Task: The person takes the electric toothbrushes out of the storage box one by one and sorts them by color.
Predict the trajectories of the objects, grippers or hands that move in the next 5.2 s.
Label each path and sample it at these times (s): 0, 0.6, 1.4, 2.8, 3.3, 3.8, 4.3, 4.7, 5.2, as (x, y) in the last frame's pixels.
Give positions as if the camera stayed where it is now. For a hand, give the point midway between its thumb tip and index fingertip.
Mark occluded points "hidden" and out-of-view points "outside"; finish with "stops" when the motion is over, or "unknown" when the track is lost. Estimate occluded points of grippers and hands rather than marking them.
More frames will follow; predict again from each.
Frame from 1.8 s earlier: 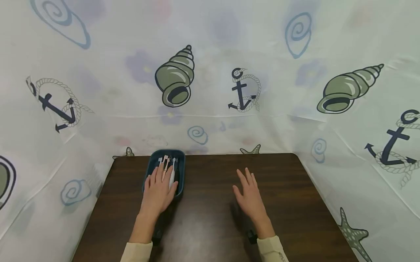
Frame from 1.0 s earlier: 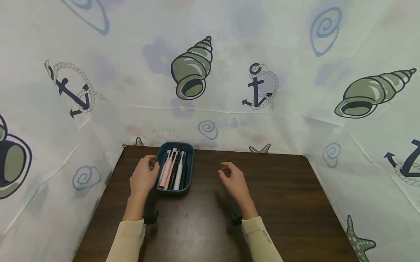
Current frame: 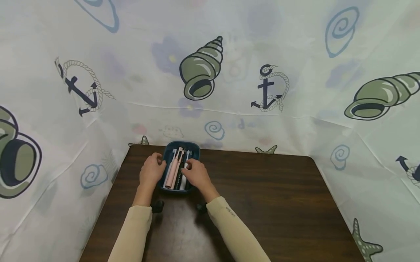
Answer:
black electric toothbrush: (179, 175) (179, 175) (179, 177) (182, 171) (183, 167) (187, 158) (199, 144) (210, 141) (214, 146)
left hand: (157, 158) (159, 159) (157, 162) (159, 166) stops
right hand: (179, 165) (176, 166) (174, 168) (176, 164) (177, 158) (182, 151) (194, 138) (205, 137) (210, 142)

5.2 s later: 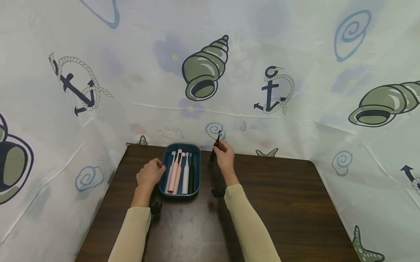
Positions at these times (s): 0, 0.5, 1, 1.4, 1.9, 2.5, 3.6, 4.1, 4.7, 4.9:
right hand: (211, 143) (210, 145) (210, 145) (211, 146) (216, 146) (207, 151) (172, 166) (170, 170) stops

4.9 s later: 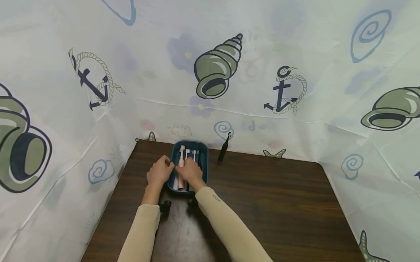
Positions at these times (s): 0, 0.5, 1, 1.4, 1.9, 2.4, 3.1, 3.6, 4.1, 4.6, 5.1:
pink electric toothbrush: (180, 168) (185, 167) (190, 161) (193, 159) (202, 156) (208, 155) (224, 153) (236, 151) (240, 150) stops
right hand: (176, 166) (179, 164) (184, 158) (187, 155) (196, 153) (202, 154) (218, 151) (230, 149) (235, 149) stops

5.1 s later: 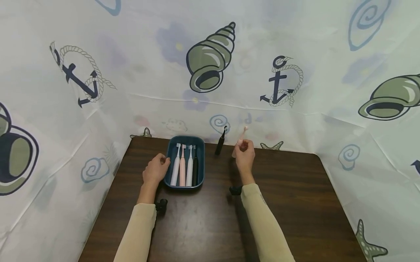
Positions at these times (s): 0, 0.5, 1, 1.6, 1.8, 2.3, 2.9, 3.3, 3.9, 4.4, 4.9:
right hand: (233, 143) (233, 144) (234, 145) (235, 144) (236, 144) (232, 148) (212, 150) (200, 150) (187, 150) (180, 158) (176, 161)

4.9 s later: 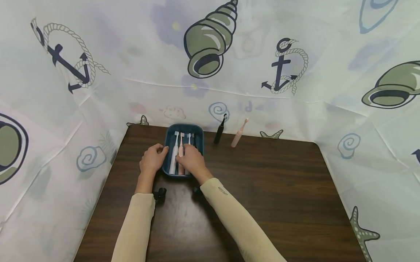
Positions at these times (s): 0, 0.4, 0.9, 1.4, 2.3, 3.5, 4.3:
pink electric toothbrush: (180, 154) (180, 154) (180, 155) (180, 155) (179, 154) (178, 150) (185, 140)
right hand: (174, 151) (173, 154) (173, 155) (173, 152) (172, 153) (171, 147) (180, 137)

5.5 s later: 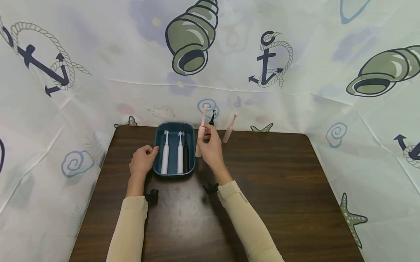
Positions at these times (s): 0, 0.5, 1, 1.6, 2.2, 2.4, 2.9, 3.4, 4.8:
pink electric toothbrush: (201, 134) (214, 138) (225, 140) (229, 142) stops
right hand: (196, 131) (209, 135) (221, 138) (225, 140) (225, 140) (225, 141) (227, 143) (222, 148) (166, 147)

